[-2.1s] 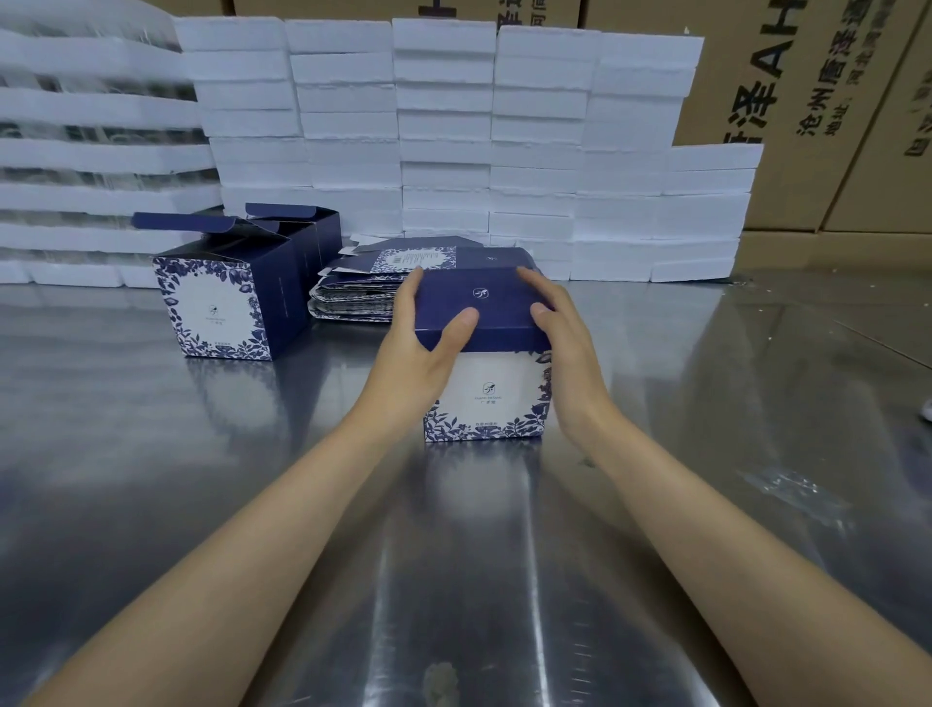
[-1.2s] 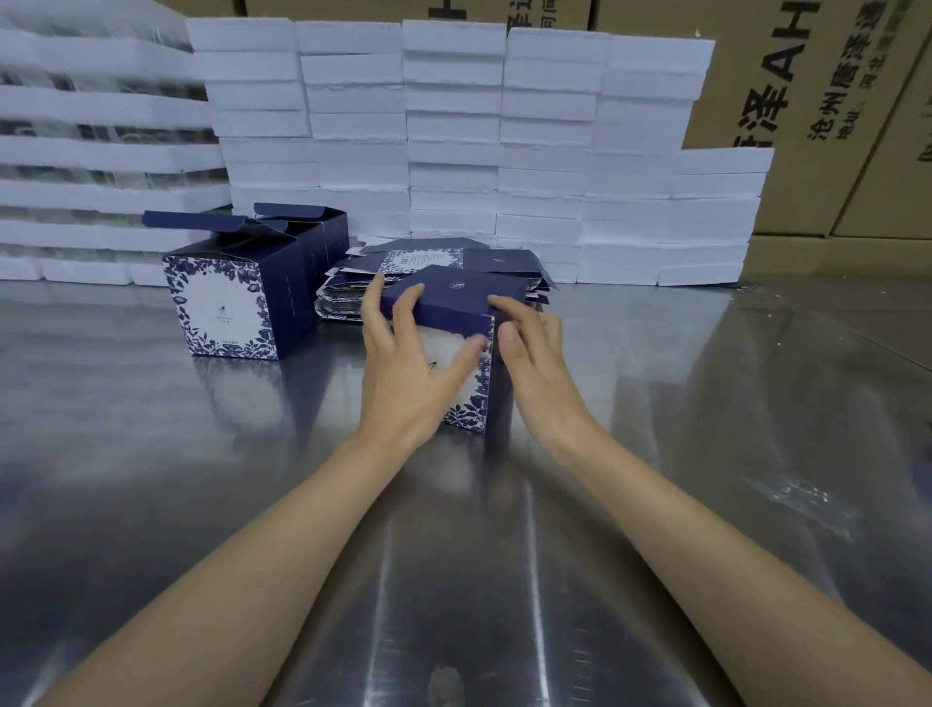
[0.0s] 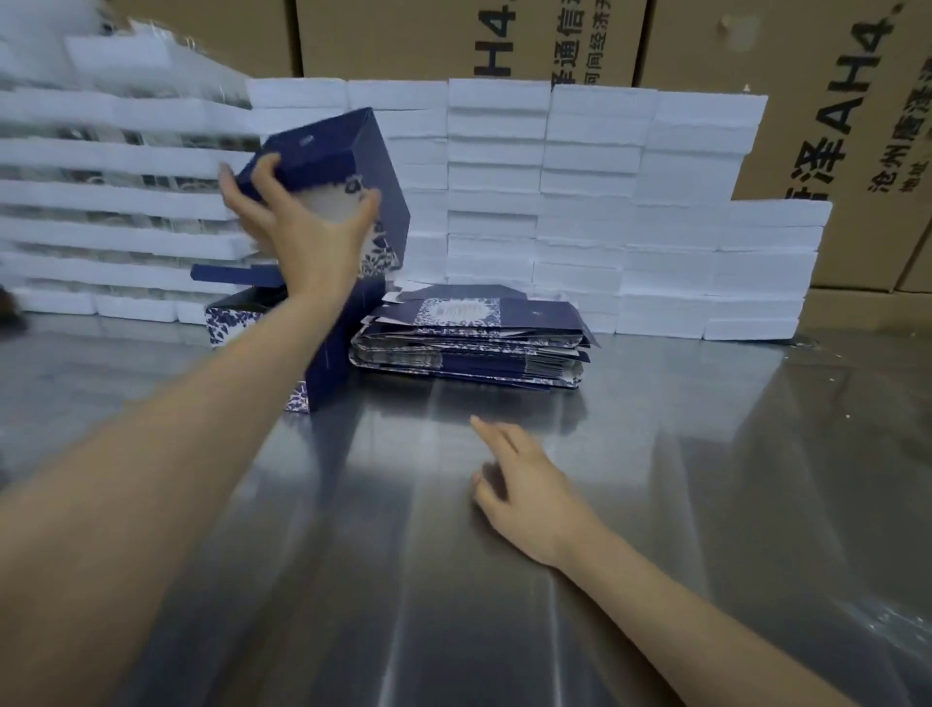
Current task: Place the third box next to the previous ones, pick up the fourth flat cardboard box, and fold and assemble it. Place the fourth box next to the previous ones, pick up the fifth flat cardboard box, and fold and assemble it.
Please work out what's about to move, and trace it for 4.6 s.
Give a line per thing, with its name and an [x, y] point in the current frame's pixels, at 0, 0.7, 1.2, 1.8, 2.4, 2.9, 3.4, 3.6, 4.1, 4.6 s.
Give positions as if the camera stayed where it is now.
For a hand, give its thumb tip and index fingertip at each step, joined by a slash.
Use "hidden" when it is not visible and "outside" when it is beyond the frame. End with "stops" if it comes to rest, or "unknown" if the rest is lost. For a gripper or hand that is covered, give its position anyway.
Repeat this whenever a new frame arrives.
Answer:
navy floral cardboard box: [329, 197] [345, 230] [350, 218] stops
navy floral cardboard box: [473, 311] [473, 311] [473, 311] [473, 311] [468, 310] [457, 327] [516, 363] [546, 415] [499, 525] [480, 529]
left hand: [378, 196]/[293, 165] [368, 220]/[319, 177] [492, 385]/[498, 372] [487, 441]/[496, 433] [488, 439]/[499, 440] [485, 404]/[464, 383] [431, 373]/[411, 356] [487, 397]/[511, 418] [386, 388]/[409, 379] [485, 447]/[467, 418]
right hand: [473, 469]/[469, 407] [465, 478]/[449, 444] [505, 458]/[496, 465] [519, 385]/[520, 329] [526, 359]/[520, 322] [562, 386]/[568, 333] [611, 413]/[602, 350] [611, 389]/[622, 329] [507, 510]/[478, 508] [499, 459]/[525, 422]

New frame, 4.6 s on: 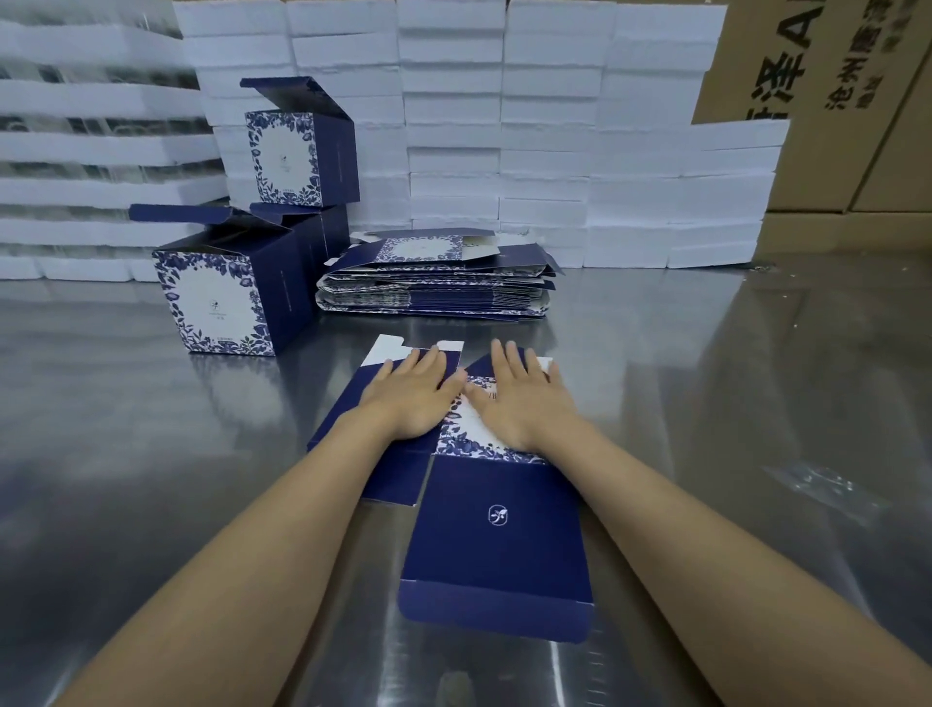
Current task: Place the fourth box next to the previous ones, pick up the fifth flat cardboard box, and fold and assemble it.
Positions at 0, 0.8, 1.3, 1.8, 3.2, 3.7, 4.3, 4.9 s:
navy floral cardboard box: [454, 445] [461, 374] [480, 257] [486, 321] [459, 248] [539, 251] [486, 296] [468, 295]
left hand: [455, 371]/[437, 348] [367, 265]/[373, 249] [440, 235]/[370, 150] [412, 280]/[431, 322] [441, 289]/[467, 275] [470, 313]/[461, 257] [384, 283]/[396, 284] [366, 284]/[375, 292]
right hand: [469, 381]/[493, 347] [530, 296]/[511, 302] [531, 266]/[577, 178] [550, 272]/[606, 230] [476, 337]/[491, 258] [617, 313]/[625, 302] [588, 292]/[625, 265] [508, 342]/[533, 272]

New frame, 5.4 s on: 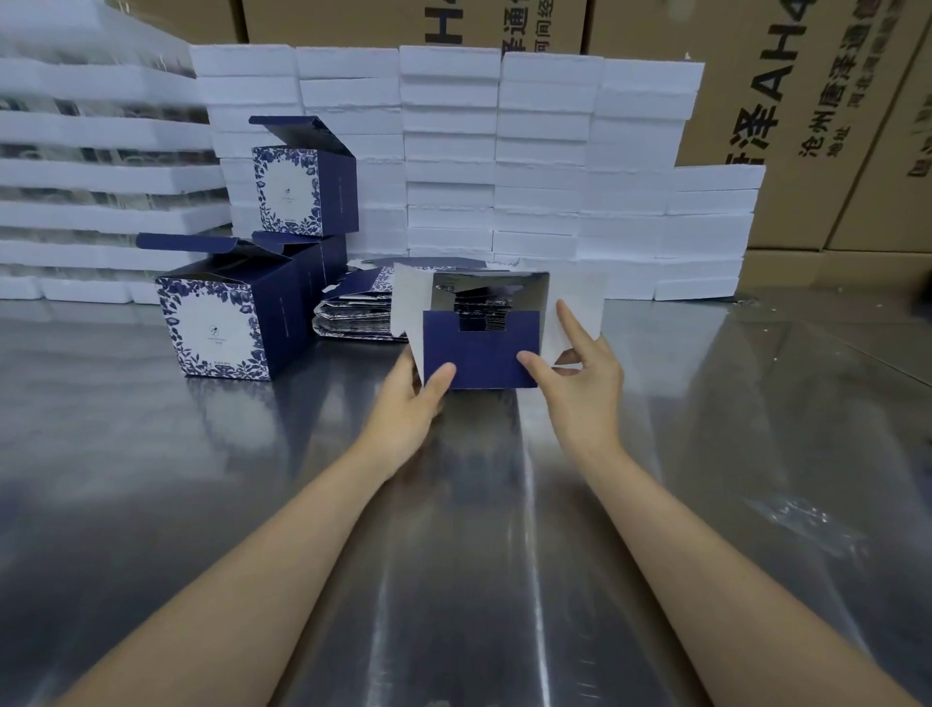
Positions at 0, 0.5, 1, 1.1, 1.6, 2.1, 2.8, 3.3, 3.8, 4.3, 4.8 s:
navy floral cardboard box: [485, 327] [473, 335] [506, 337] [506, 339] [513, 338] [523, 339] [525, 343] [518, 349] [477, 341] [465, 315] [481, 358]
left hand: [450, 365]/[449, 342] [406, 345]/[410, 338] [454, 398]/[473, 324] [450, 397]/[468, 324] [470, 397]/[468, 322] [484, 397]/[485, 335] [491, 401]/[486, 334] [462, 369]/[454, 310] [388, 388]/[425, 384] [392, 326]/[423, 324] [423, 345]/[432, 349]
right hand: [521, 350]/[561, 298] [521, 342]/[506, 309] [570, 340]/[559, 268] [558, 337]/[557, 266] [528, 332]/[515, 319] [538, 336]/[543, 281] [540, 335]/[556, 276] [581, 310]/[573, 285] [554, 392]/[534, 393] [539, 374]/[520, 336] [532, 345]/[514, 326]

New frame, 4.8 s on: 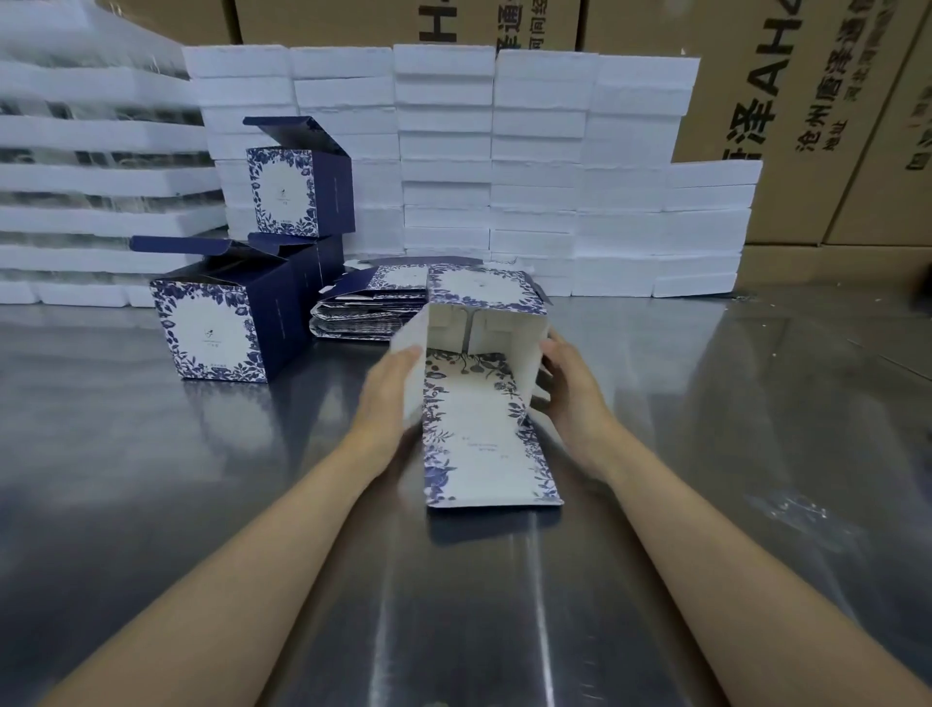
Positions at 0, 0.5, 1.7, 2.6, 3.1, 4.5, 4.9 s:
navy floral cardboard box: [478, 357] [482, 349] [514, 352] [467, 356] [508, 355] [463, 377] [473, 374]
left hand: [419, 345]/[429, 349] [399, 309]/[398, 334] [422, 310]/[425, 342] [414, 316]/[412, 291] [413, 304]/[449, 312] [348, 314]/[373, 304] [440, 326]/[425, 279]
right hand: [528, 343]/[510, 325] [590, 337]/[567, 325] [545, 321]/[515, 315] [529, 371]/[524, 279] [601, 274]/[593, 311] [581, 331]/[562, 325] [541, 322]/[539, 280]

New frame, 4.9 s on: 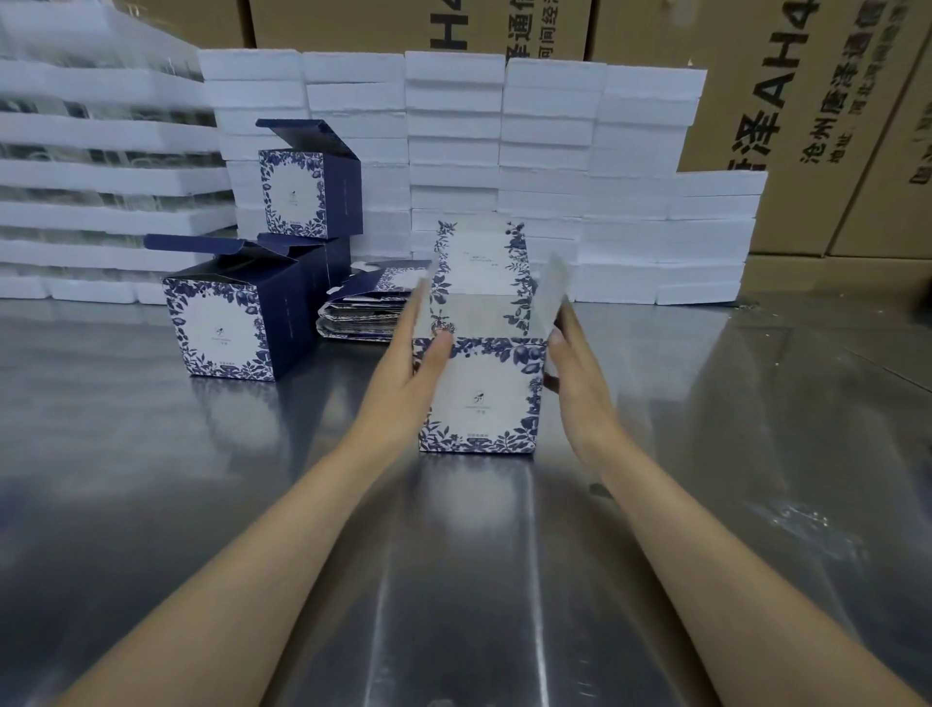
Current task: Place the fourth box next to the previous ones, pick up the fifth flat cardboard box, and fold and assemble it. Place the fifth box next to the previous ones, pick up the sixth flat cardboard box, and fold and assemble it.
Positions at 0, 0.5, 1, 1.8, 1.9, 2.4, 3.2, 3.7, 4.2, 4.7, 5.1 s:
navy floral cardboard box: [481, 376] [489, 387] [480, 399] [477, 385] [479, 386] [487, 387] [488, 394] [480, 374] [421, 360] [254, 194] [267, 202]
left hand: [449, 328]/[435, 282] [432, 316]/[441, 351] [421, 342]/[406, 280] [402, 317]/[442, 308] [440, 325]/[460, 324] [460, 312]/[468, 322] [468, 303]/[484, 330] [449, 337]/[466, 321] [482, 366]/[439, 313] [299, 187]/[258, 152] [313, 200]/[251, 141]
right hand: [549, 326]/[547, 285] [558, 314]/[526, 343] [529, 337]/[504, 344] [525, 343]/[530, 317] [531, 350]/[532, 323] [525, 320]/[519, 324] [533, 307]/[523, 285] [523, 327]/[510, 324] [485, 362]/[476, 323] [439, 389]/[417, 390] [437, 397]/[415, 400]

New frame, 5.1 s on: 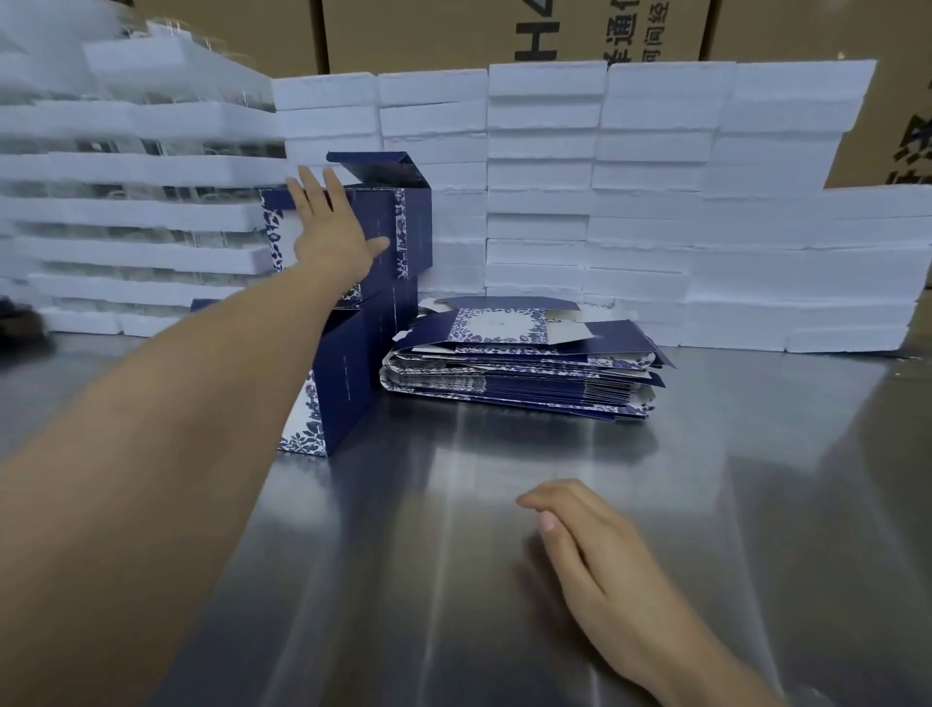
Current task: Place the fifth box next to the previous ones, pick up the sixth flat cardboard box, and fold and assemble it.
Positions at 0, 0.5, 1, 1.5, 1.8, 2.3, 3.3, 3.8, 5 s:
navy floral cardboard box: [505, 325] [505, 325] [505, 325] [508, 317] [514, 293] [494, 321] [595, 563] [580, 553] [559, 509]
flat navy floral box blank: hidden hidden hidden [506, 345] [505, 365] [513, 364] [527, 364] stops
left hand: [383, 237]/[318, 173] [500, 449]/[508, 443] [540, 463]/[552, 467] [531, 450]/[542, 457] [531, 434]/[529, 410] [457, 406]/[398, 384] [435, 450]/[456, 416] [537, 505]/[485, 453] [480, 390]/[568, 445]
right hand: [542, 515]/[509, 508] [538, 466]/[528, 474] [573, 411]/[561, 349] [571, 379]/[562, 328] [635, 421]/[632, 354] [756, 438]/[736, 403] [604, 532]/[572, 499] [650, 502]/[688, 467] [730, 434]/[633, 434]

